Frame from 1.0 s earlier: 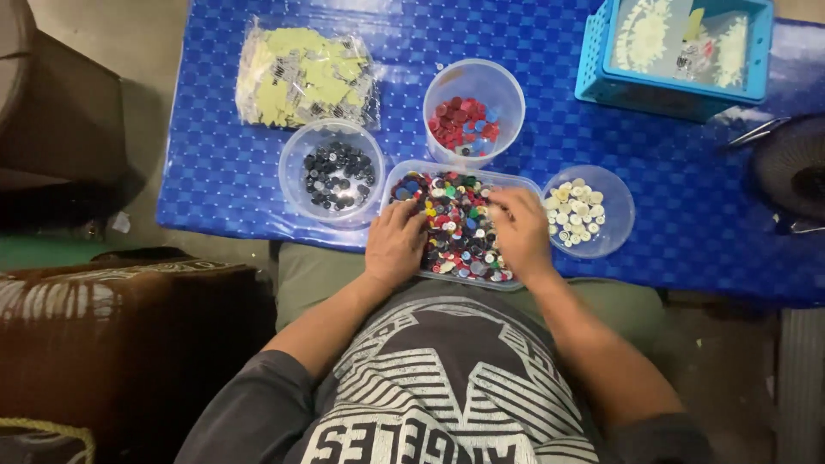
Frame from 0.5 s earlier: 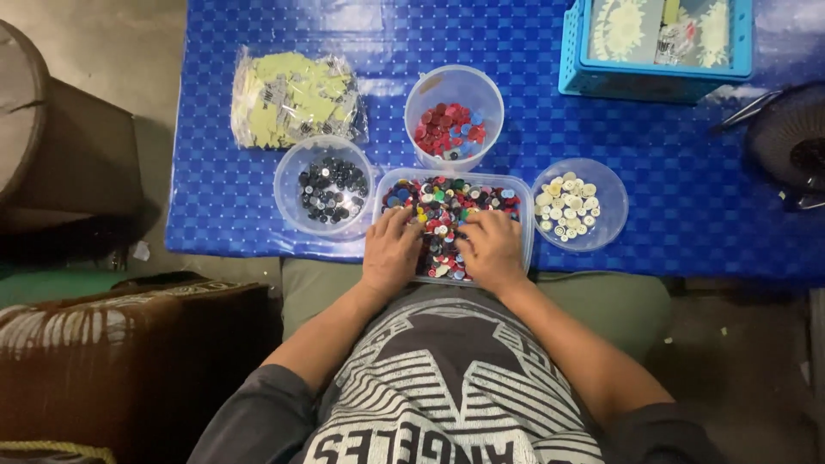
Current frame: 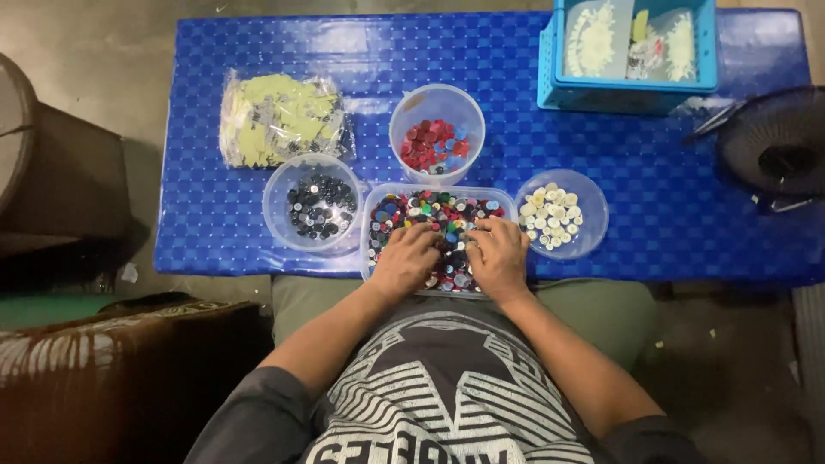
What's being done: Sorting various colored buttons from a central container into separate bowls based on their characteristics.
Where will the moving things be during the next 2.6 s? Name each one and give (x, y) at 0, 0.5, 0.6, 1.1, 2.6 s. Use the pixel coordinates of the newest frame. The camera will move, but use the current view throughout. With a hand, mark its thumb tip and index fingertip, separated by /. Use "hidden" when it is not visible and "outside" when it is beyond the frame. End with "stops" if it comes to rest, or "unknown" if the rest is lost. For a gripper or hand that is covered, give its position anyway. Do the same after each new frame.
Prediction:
small white button: hidden (433, 246) (435, 243) (456, 221) hidden
left hand: (438, 255)/(434, 256) (433, 252)/(433, 248) (436, 252)/(437, 248) (419, 235)/(420, 228) (428, 241)/(429, 250)
right hand: (470, 244)/(470, 239) (442, 258)/(443, 249) (440, 255)/(441, 249) (455, 229)/(458, 229) (443, 235)/(443, 252)

